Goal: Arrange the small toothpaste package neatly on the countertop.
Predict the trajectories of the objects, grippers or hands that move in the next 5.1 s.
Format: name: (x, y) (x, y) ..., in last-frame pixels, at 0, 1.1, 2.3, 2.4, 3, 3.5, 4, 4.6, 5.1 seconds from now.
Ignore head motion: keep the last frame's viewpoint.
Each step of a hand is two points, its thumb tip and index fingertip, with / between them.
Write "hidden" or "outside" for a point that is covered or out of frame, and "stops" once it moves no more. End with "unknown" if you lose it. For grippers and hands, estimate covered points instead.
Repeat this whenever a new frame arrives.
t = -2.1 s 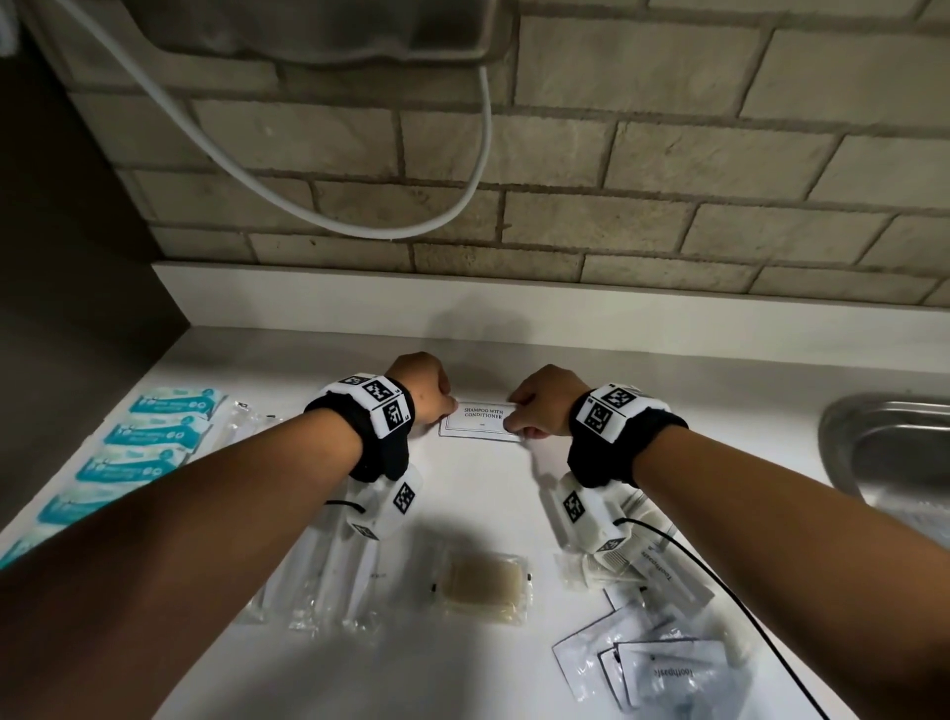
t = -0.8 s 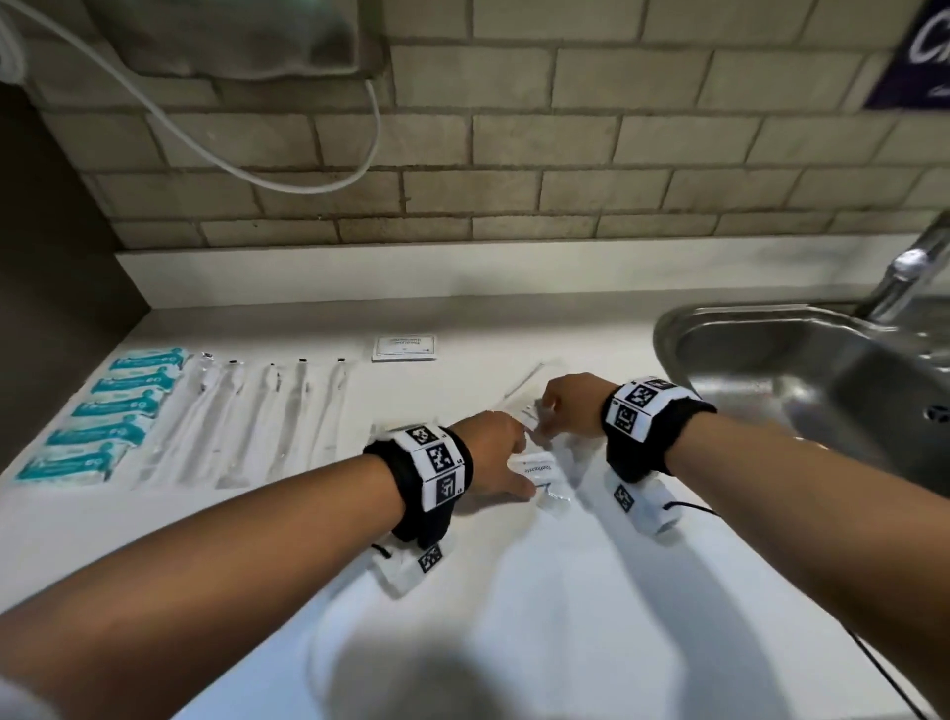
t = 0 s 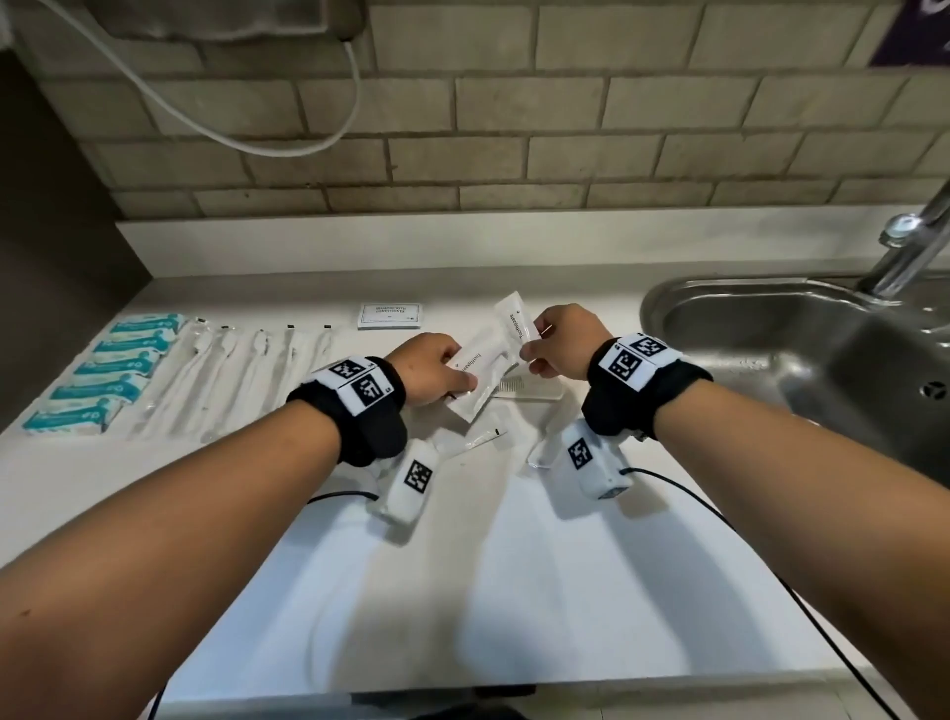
bunch of white toothpaste sachets: (478, 371) (423, 338) (402, 301) (398, 286) (408, 277) (391, 281) (418, 300) (429, 301) (432, 278)
white toothpaste sachet: (517, 322) (500, 352) (445, 326) (442, 321) (481, 308) (459, 301) (466, 276) (465, 292) (466, 271)
left hand: (477, 382)/(468, 376) (412, 352)/(419, 325) (394, 310)/(409, 318) (398, 301)/(407, 306) (402, 285)/(403, 274) (386, 293)/(385, 286) (414, 303)/(406, 277) (437, 300)/(418, 290) (429, 269)/(423, 231)
right hand: (531, 355)/(535, 346) (518, 322)/(512, 323) (463, 336)/(459, 299) (463, 333)/(458, 299) (488, 281)/(465, 292) (461, 290)/(449, 291) (460, 287)/(457, 263) (450, 305)/(449, 290) (513, 325)/(500, 326)

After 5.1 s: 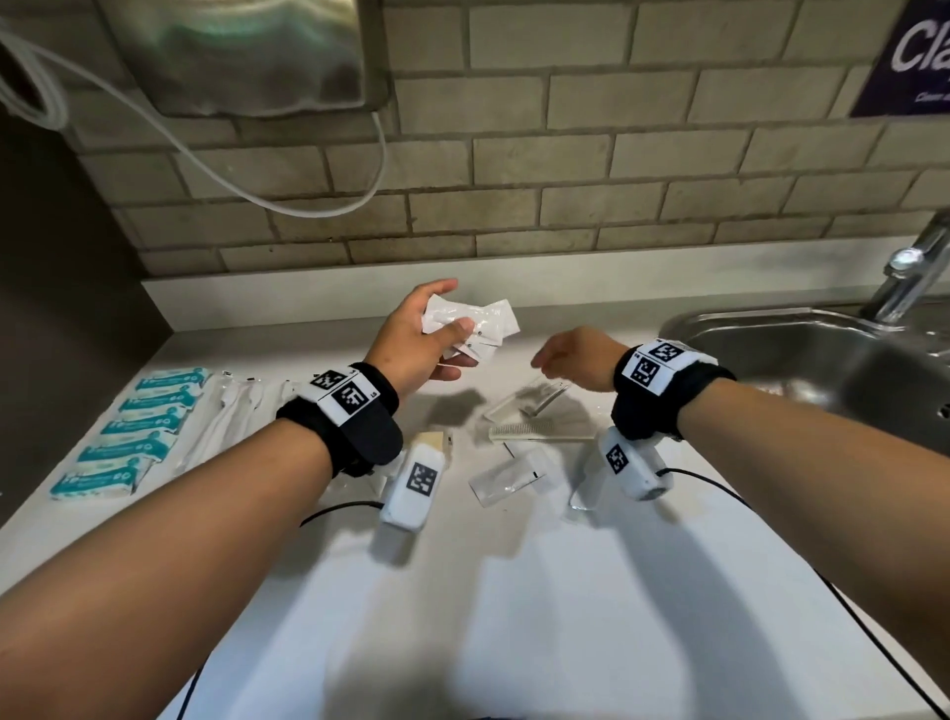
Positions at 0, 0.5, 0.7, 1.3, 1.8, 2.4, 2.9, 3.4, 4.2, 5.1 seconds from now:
bunch of white toothpaste sachets: (468, 325) (479, 358) (473, 372) (422, 406) (410, 424) (400, 428) (427, 419) (400, 423) (394, 423) (400, 333)
white toothpaste sachet: (506, 478) (506, 478) (508, 480) (490, 383) (466, 434) (437, 444) (474, 389) (429, 428) (419, 420) hidden
left hand: (470, 318)/(460, 282) (485, 354)/(480, 332) (479, 373)/(476, 352) (421, 410)/(417, 389) (408, 413)/(415, 398) (413, 435)/(402, 405) (425, 432)/(418, 400) (407, 424)/(399, 395) (403, 416)/(406, 397) (420, 372)/(416, 295)
right hand: (547, 368)/(533, 369) (505, 487)/(524, 460) (516, 493)/(519, 464) (498, 392)/(511, 381) (484, 443)/(467, 445) (455, 474)/(433, 456) (459, 417)/(489, 371) (448, 426)/(426, 407) (398, 399)/(404, 350) (413, 362)/(423, 337)

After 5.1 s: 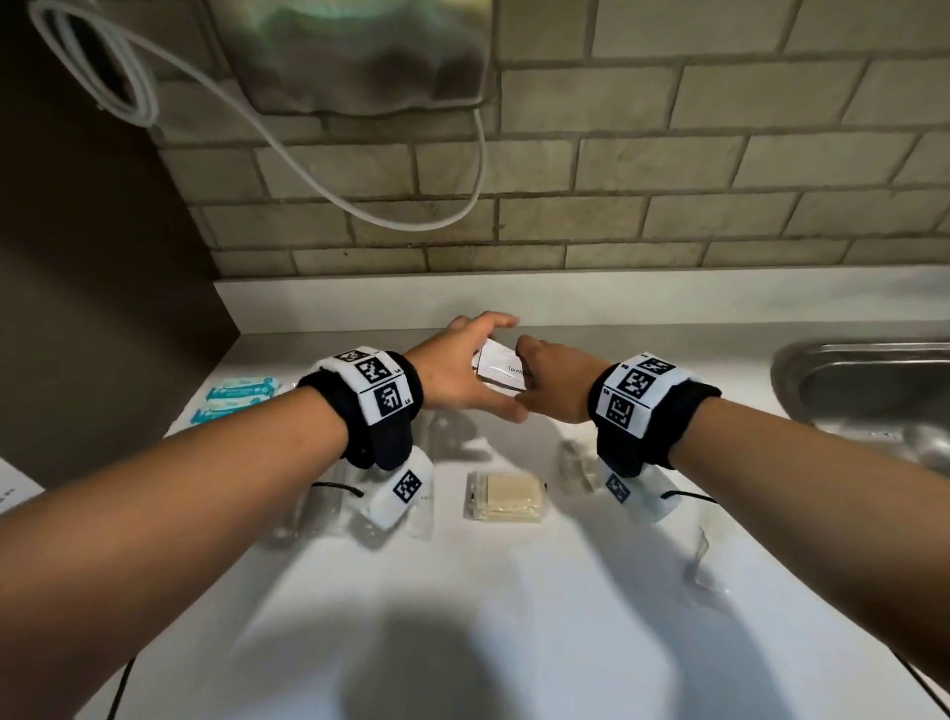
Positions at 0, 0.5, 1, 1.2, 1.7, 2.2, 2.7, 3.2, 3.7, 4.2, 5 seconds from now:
bunch of white toothpaste sachets: (500, 365) (500, 392) (498, 371) (502, 365) (509, 346) (514, 350) (508, 367) (504, 377) (498, 410) (498, 419) (497, 425)
left hand: (529, 416)/(520, 322) (495, 422)/(501, 380) (502, 404)/(494, 346) (507, 400)/(498, 340) (499, 381)/(484, 334) (498, 350)/(499, 326) (491, 353)/(509, 358) (511, 402)/(519, 337) (490, 435)/(493, 413) (491, 443)/(477, 414) (485, 451)/(480, 414)
right hand: (512, 398)/(523, 368) (505, 423)/(506, 398) (509, 399)/(522, 382) (510, 397)/(525, 378) (515, 383)/(537, 366) (521, 383)/(534, 360) (526, 395)/(525, 372) (523, 412)/(516, 372) (519, 435)/(516, 409) (509, 445)/(510, 416) (515, 441)/(514, 423)

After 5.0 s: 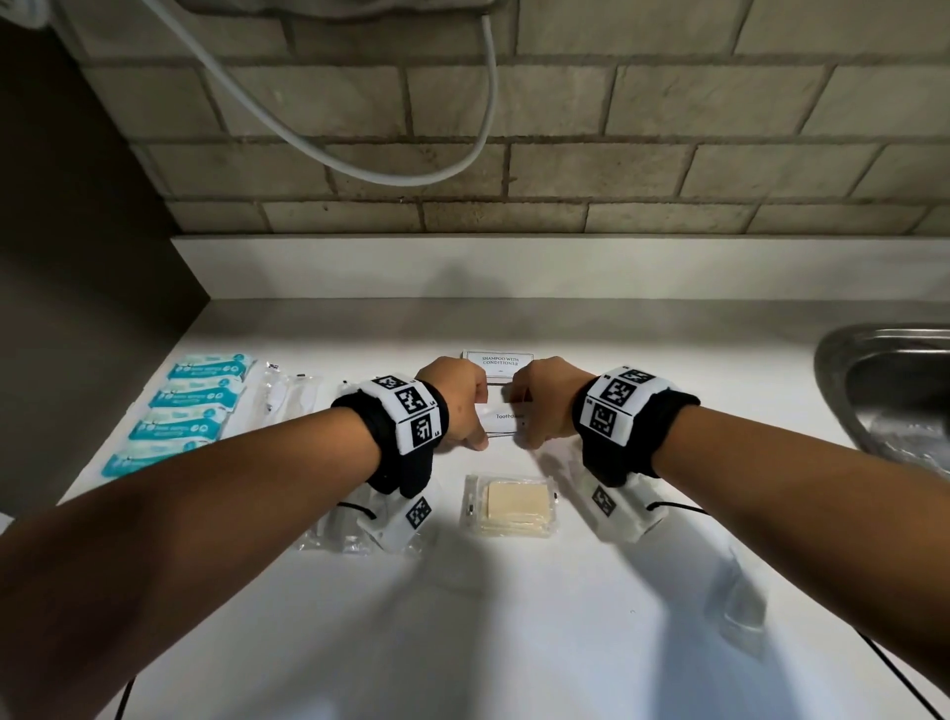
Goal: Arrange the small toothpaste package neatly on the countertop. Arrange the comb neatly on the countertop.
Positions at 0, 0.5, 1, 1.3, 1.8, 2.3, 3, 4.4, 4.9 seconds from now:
white comb in clear wrapper: hidden hidden hidden hidden hidden hidden (609, 439) (642, 350) (654, 361)
white comb in clear wrapper: hidden hidden hidden hidden hidden hidden (652, 479) (648, 411) (651, 408)
white comb in clear wrapper: hidden hidden hidden hidden hidden hidden (648, 466) (661, 401) (667, 395)
left hand: (486, 449)/(481, 405) (483, 444)/(483, 401) (480, 425)/(478, 390) (477, 419)/(480, 387) (474, 428)/(483, 387) (476, 430)/(482, 389) (603, 411)/(583, 404) (623, 366)/(626, 389) (634, 285)/(655, 352)
right hand: (521, 440)/(520, 415) (515, 436)/(511, 411) (516, 432)/(523, 419) (507, 431)/(510, 403) (507, 435)/(511, 412) (511, 434)/(512, 412) (657, 464)/(653, 439) (685, 409)/(712, 430) (704, 411)/(709, 417)

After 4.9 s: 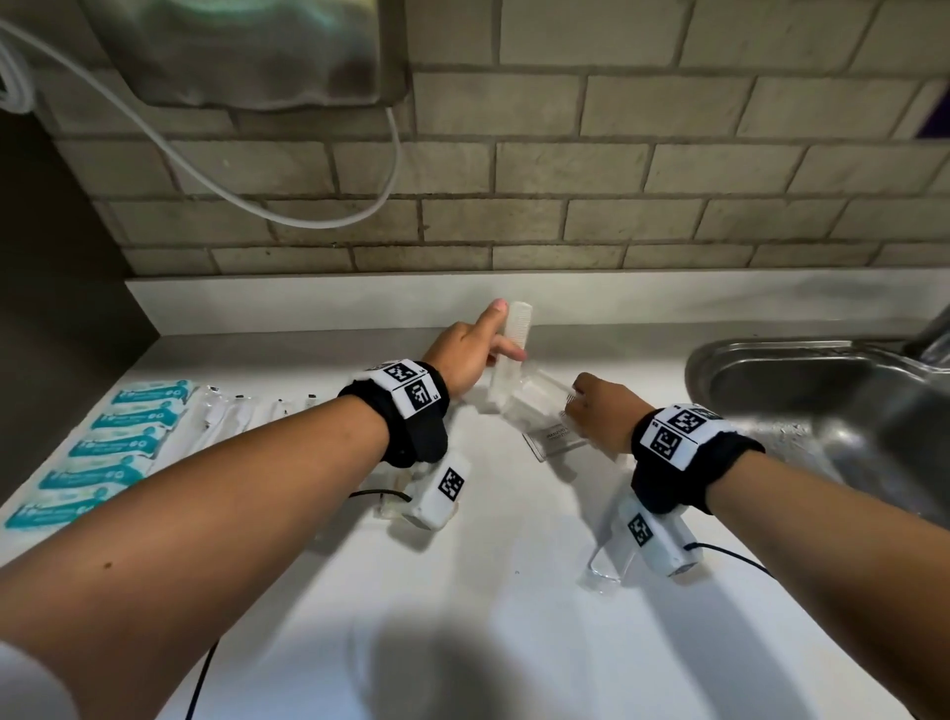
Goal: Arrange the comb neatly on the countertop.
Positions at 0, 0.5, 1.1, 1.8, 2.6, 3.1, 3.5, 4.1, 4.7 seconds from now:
single white shampoo sachet: (555, 439) (555, 439) (555, 439) (545, 426) (494, 374) stops
white comb in clear wrapper: (509, 353) (491, 465) (513, 450) stops
white comb in clear wrapper: (534, 404) (552, 361) (542, 353) (571, 346) (533, 449) (528, 433) (548, 425) (547, 444) (547, 444)
white comb in clear wrapper: (545, 392) (566, 353) (557, 346) (586, 340) hidden hidden (559, 400) (583, 409) (571, 420)
left hand: (499, 300)/(527, 354) (509, 445)/(513, 421) (544, 434)/(531, 416) (555, 436)/(536, 425) (509, 380)/(496, 376) stops
right hand: (574, 403)/(579, 407) (564, 384)/(577, 370) (554, 370)/(563, 358) (575, 371)/(587, 361) (537, 412)/(550, 430) (536, 464)/(554, 468) (553, 439)/(568, 436) (583, 411)/(599, 402) (572, 446)/(590, 419)

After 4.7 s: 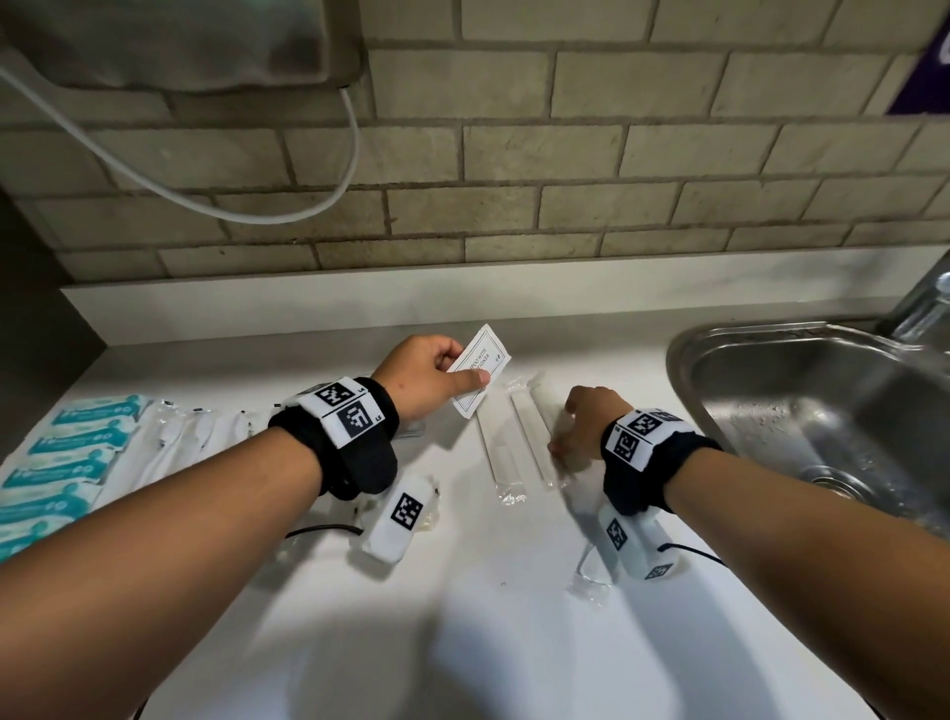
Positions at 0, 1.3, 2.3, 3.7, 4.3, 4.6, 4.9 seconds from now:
single white shampoo sachet: (478, 370) hidden hidden hidden (395, 382) stops
white comb in clear wrapper: (500, 448) (500, 448) (500, 448) hidden (484, 412) (493, 401) (493, 394)
white comb in clear wrapper: (534, 438) (534, 438) (534, 438) hidden (501, 411) (509, 400) (518, 390)
white comb in clear wrapper: (554, 416) (529, 424) stops
white handled comb in clear wrapper: (595, 570) (595, 570) (595, 570) (595, 570) (605, 462) (579, 418) (597, 426)

